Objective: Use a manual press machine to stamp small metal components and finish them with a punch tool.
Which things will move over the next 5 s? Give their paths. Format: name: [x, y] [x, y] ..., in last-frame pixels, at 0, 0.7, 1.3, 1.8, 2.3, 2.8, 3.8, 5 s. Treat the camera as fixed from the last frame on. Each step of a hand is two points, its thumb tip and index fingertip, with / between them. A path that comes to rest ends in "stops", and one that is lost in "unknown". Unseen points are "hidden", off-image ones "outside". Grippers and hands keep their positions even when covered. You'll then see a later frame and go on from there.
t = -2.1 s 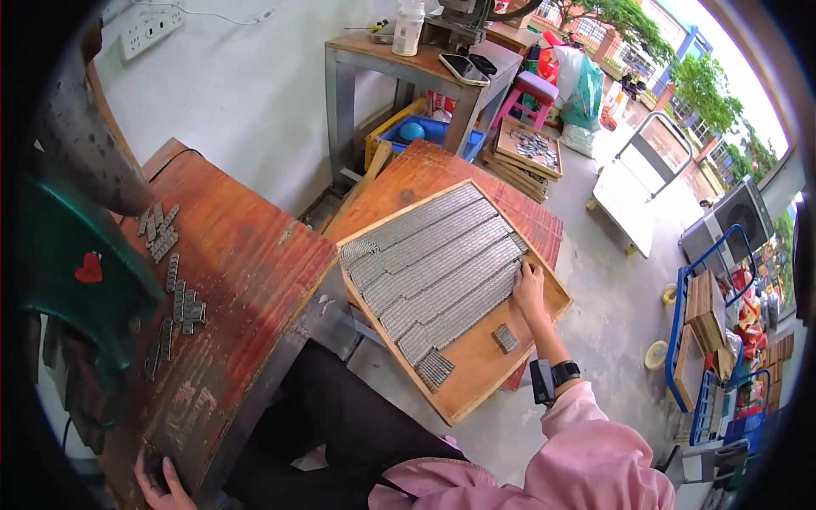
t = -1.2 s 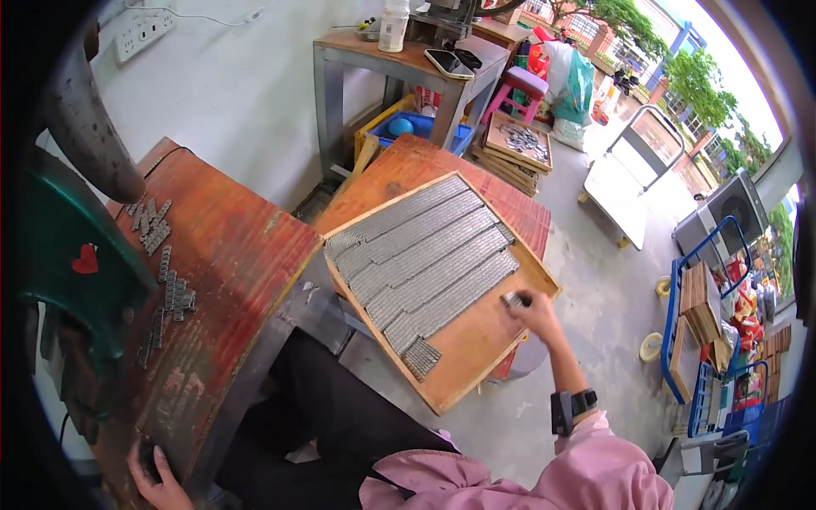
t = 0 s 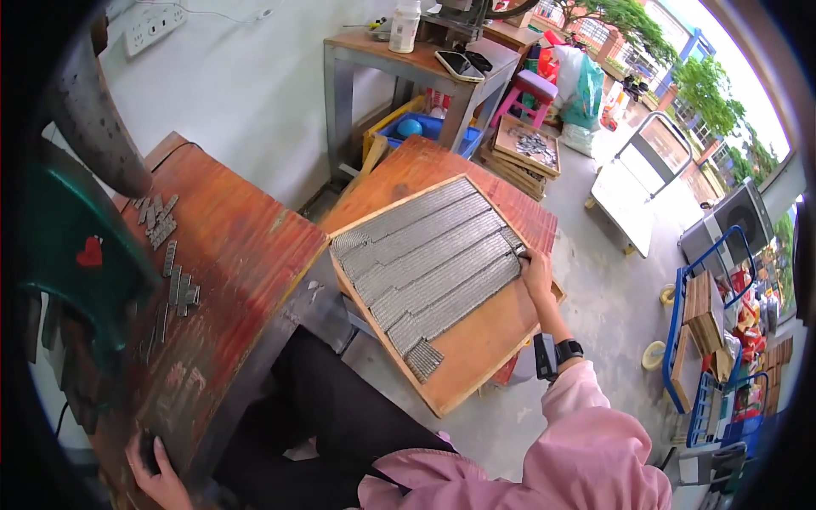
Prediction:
ribbed bundle of metal pieces: [423, 360] [427, 351] [421, 350] [443, 330] hidden hidden hidden hidden
ribbed bundle of metal pieces: hidden hidden hidden hidden outside outside [158, 509] [61, 373]
small dark flat plate: [149, 451] [152, 453] [157, 456] outside hidden hidden outside hidden
left hand: [150, 439]/[135, 429] [155, 444]/[143, 433] [158, 446]/[145, 435] [189, 507]/[178, 507] outside outside outside/[151, 506] unknown
right hand: [523, 259]/[521, 254] [429, 366]/[441, 337] [419, 368]/[429, 344] [440, 346]/[452, 323] [335, 373]/[326, 348] [304, 393]/[298, 372] [237, 428]/[209, 419] [85, 374]/[56, 284]

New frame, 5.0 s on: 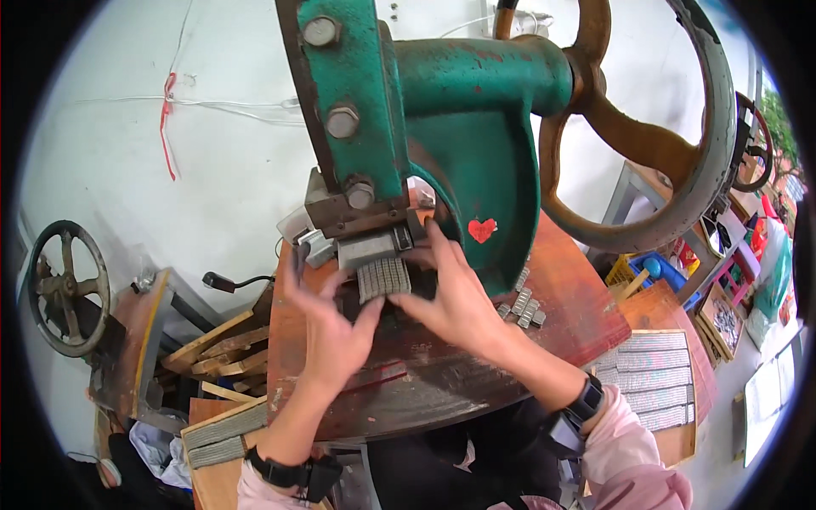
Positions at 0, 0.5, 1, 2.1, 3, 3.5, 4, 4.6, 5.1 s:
ribbed bundle of metal pieces: [383, 278] [374, 241] stops
flat red bar: [370, 379] [370, 379] [353, 314] [329, 268] [342, 267] [359, 260] [368, 256] [368, 255] [377, 254]
left hand: [373, 301]/[293, 254] [328, 281]/[288, 237] [316, 342]/[316, 318] [319, 270]/[300, 280] [337, 273]/[315, 271] [348, 265]/[325, 247] [363, 259]/[341, 236] [366, 260]/[341, 236] [375, 256]/[352, 232]
right hand: [401, 299]/[435, 218] [387, 245]/[410, 195] [447, 324]/[449, 280] [400, 264]/[396, 247] [394, 246]/[393, 231] [435, 292]/[432, 266] [511, 314]/[511, 292] [550, 320]/[549, 299] [667, 216]/[668, 196]

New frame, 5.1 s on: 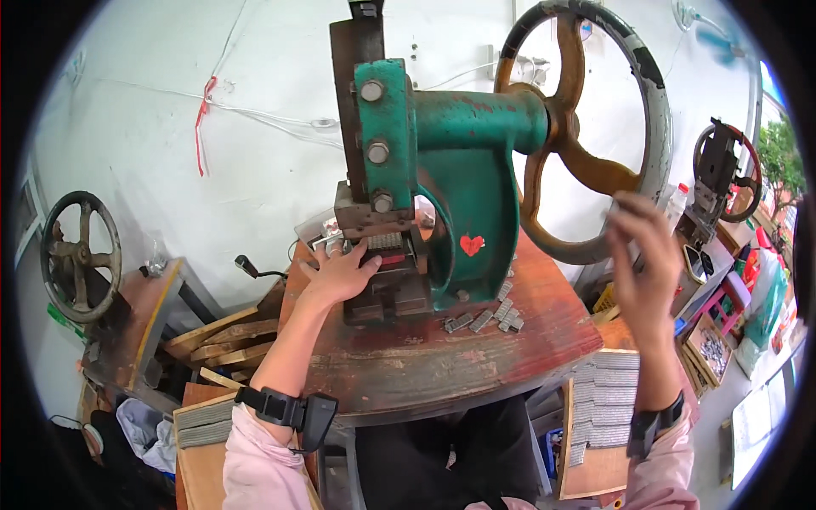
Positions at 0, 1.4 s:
flat red bar: [383, 260] [355, 265]
right hand: [615, 230]/[612, 213] [613, 30]/[625, 49]

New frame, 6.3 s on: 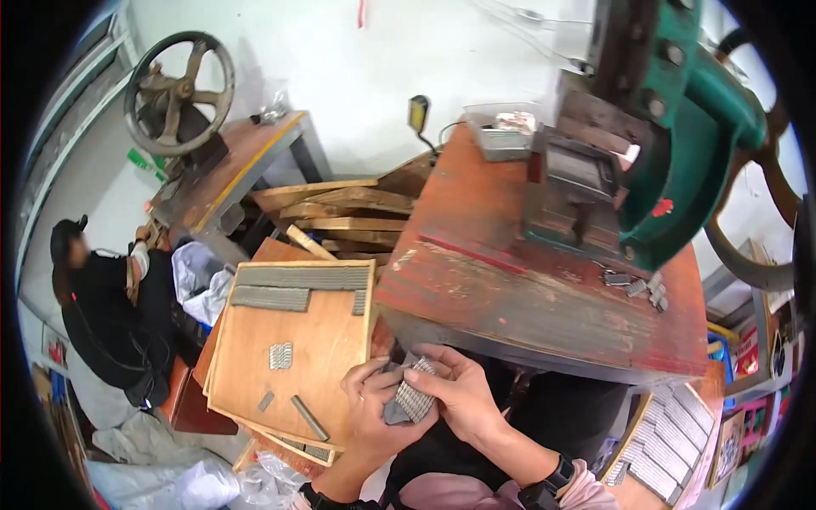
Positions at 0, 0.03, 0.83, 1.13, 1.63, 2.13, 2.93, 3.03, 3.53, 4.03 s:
ribbed bundle of metal pieces: [417, 389] [410, 391] [300, 422] [356, 375] [564, 311] [569, 321] [567, 325] [567, 322] [563, 325] [561, 326]
cylindrical steel punch rod: [309, 417] [309, 417] [427, 413] [469, 406] [660, 345] [647, 295] [623, 289] [640, 275] [615, 264] [605, 269]
small dark flat plate: [395, 408] [388, 410] [284, 437] [331, 387] hidden hidden hidden hidden hidden hidden
left hand: [431, 398]/[403, 381] [426, 403]/[399, 386] [316, 429]/[285, 417] [369, 386]/[336, 358] [569, 326]/[562, 279] [569, 339]/[573, 292] [563, 343]/[576, 298] [564, 340]/[574, 294] [565, 339]/[561, 289] [567, 338]/[563, 290]
right hand: [411, 372]/[412, 350] [404, 373]/[405, 354] [322, 428]/[317, 410] [472, 419]/[456, 398] [637, 354]/[625, 325] [619, 315]/[624, 300] [622, 299]/[612, 289] [634, 292]/[626, 281] [586, 295]/[598, 265] [580, 302]/[590, 274]

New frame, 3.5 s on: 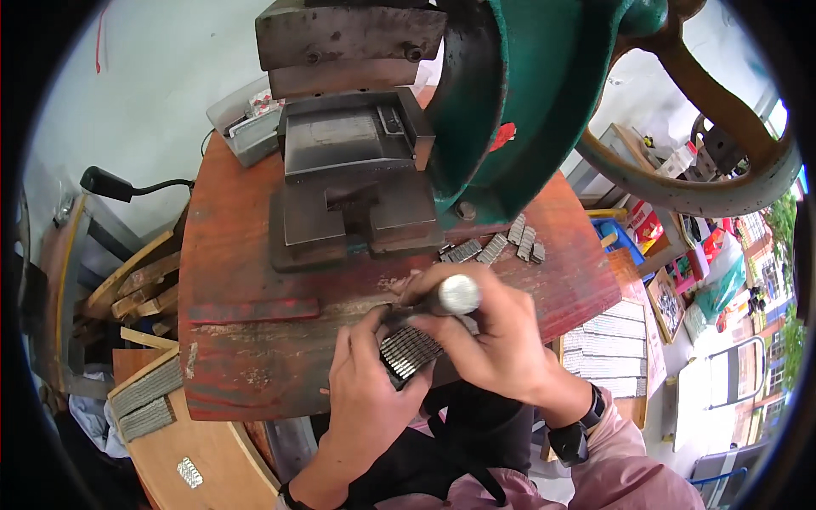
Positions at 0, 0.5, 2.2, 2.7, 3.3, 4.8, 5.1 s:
cylindrical steel punch rod: [436, 302] [425, 308] [471, 332] [465, 337] [460, 331] [506, 340] [503, 337]
left hand: [422, 361]/[385, 311] [424, 360]/[388, 312] [427, 359]/[394, 318] [424, 359]/[395, 317] [424, 359]/[394, 318] [426, 358]/[398, 321] [426, 360]/[399, 324]
right hand: [419, 321]/[420, 276] [416, 329]/[413, 286] [443, 356]/[448, 315] [447, 353]/[452, 315] [440, 352]/[443, 315] [447, 355]/[455, 318] [448, 356]/[453, 318]

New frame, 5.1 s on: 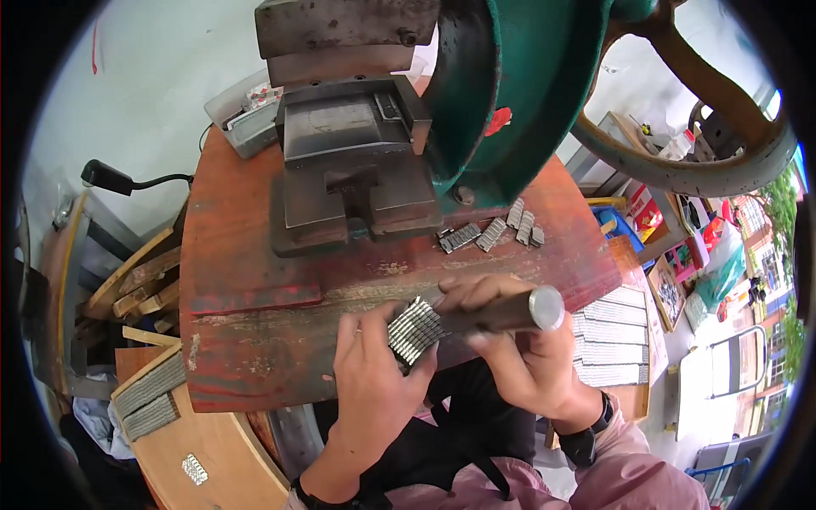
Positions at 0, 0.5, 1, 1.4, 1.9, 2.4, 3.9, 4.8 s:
ribbed bundle of metal pieces: [416, 330] [410, 335] [399, 340] [401, 341] [405, 342] [421, 334] [589, 415] [635, 391]
cylindrical steel punch rod: [504, 314] [448, 301] [436, 320] [408, 327] [429, 294] [453, 403] hidden hidden
left hand: [428, 345]/[400, 308] [425, 346]/[397, 304] [424, 345]/[337, 283] [425, 336]/[333, 289] [431, 341]/[335, 286] [443, 433]/[415, 394] [230, 436]/[228, 439] [209, 428]/[204, 435]
right hand: [450, 338]/[453, 298] [433, 335]/[432, 291] [405, 329]/[397, 295] [391, 352]/[380, 306] [404, 334]/[400, 286] [433, 429]/[438, 392] [579, 424]/[590, 407] [628, 395]/[642, 386]

